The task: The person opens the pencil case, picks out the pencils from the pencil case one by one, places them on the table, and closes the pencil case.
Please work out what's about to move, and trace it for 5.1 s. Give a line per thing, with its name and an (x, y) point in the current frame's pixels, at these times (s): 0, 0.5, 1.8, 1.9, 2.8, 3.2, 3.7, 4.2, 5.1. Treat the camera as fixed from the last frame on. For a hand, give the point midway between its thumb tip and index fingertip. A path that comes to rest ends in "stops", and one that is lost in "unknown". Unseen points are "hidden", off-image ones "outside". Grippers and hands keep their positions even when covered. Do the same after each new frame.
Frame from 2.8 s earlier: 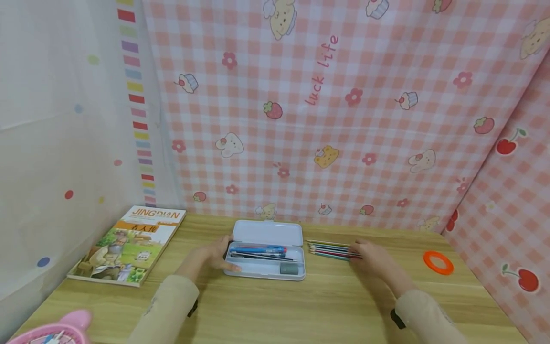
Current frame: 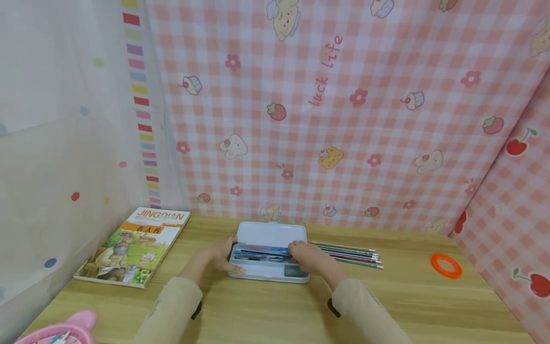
dark pencil: (269, 253) (288, 245) (349, 262) (349, 262) (349, 263) (349, 263) (354, 265) stops
right hand: (292, 253) (309, 247) (369, 262) (369, 262) (366, 263) (355, 260) (314, 249) (298, 242) (302, 235)

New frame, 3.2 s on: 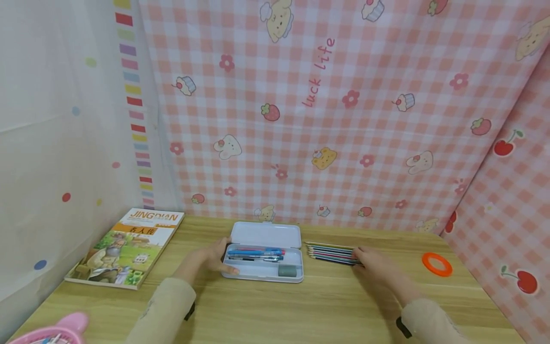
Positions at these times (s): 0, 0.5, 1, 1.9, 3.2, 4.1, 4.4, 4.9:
right hand: (348, 259) (308, 249) (292, 242) (296, 235) (294, 232) (295, 247) (292, 256) (290, 258)

